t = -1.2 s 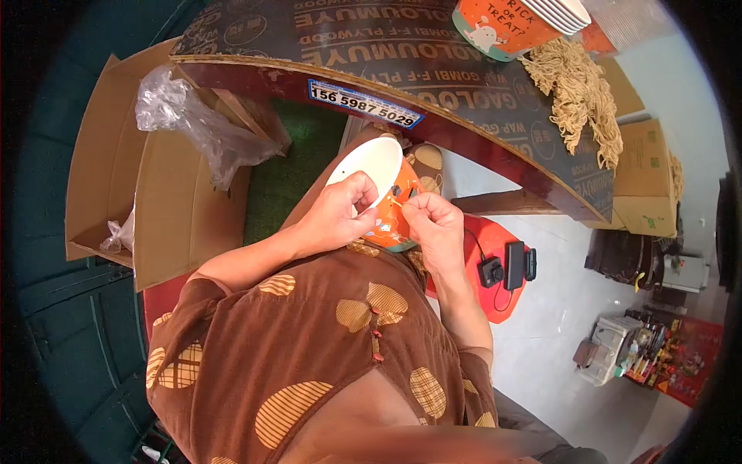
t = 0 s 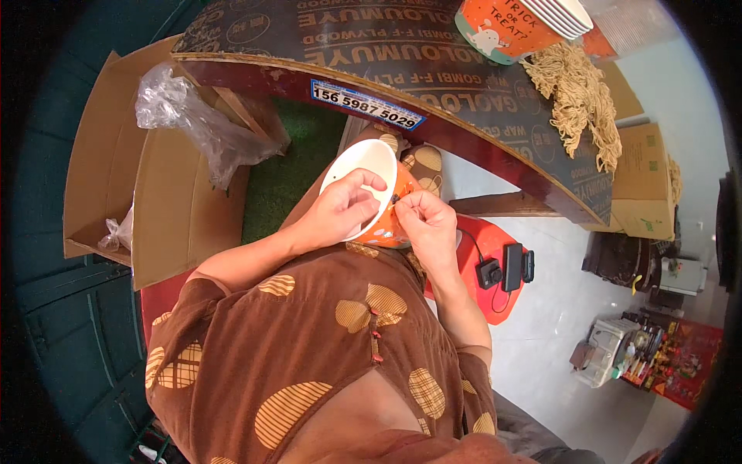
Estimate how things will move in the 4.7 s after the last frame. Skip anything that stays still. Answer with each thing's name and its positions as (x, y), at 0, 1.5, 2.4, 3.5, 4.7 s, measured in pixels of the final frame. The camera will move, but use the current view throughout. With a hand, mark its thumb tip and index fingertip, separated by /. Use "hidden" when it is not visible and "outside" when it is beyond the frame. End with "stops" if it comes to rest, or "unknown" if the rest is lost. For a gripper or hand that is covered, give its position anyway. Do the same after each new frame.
orange Halloween paper bucket: (371, 193) (372, 193) (380, 190) (390, 193) (389, 197)
short piece of tan twine: (393, 205) (394, 207) (407, 203) (434, 206) (435, 192)
left hand: (376, 208)/(382, 191) (387, 209)/(388, 212) (390, 199)/(385, 206) (420, 206)/(425, 201) (428, 213)/(426, 211)
right hand: (398, 204)/(397, 212) (398, 211)/(401, 217) (420, 212)/(420, 209) (448, 211)/(445, 211) (482, 205)/(487, 187)

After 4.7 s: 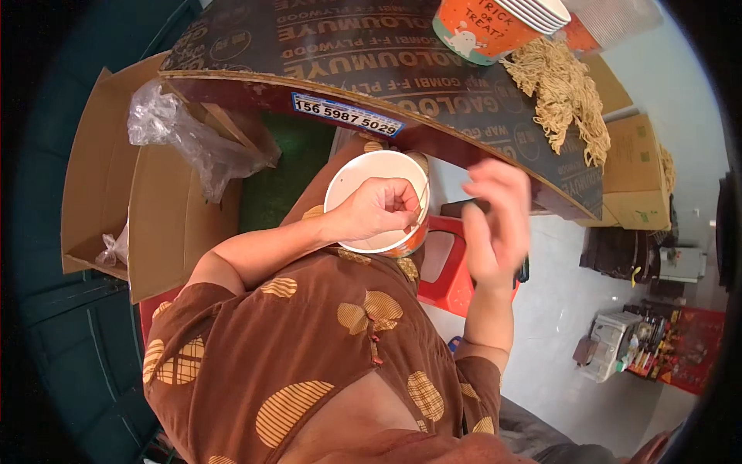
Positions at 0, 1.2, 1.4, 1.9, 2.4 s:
short piece of tan twine: (422, 197) (414, 200) (412, 198) (411, 196) (406, 197)
left hand: (416, 219)/(414, 216) (407, 209)/(403, 208) (407, 209)/(403, 208) (405, 208)/(399, 204) (403, 209)/(396, 206)
right hand: (468, 207)/(471, 189) (422, 208)/(430, 207) (418, 207)/(424, 203) (413, 208)/(421, 209) (410, 214)/(412, 211)

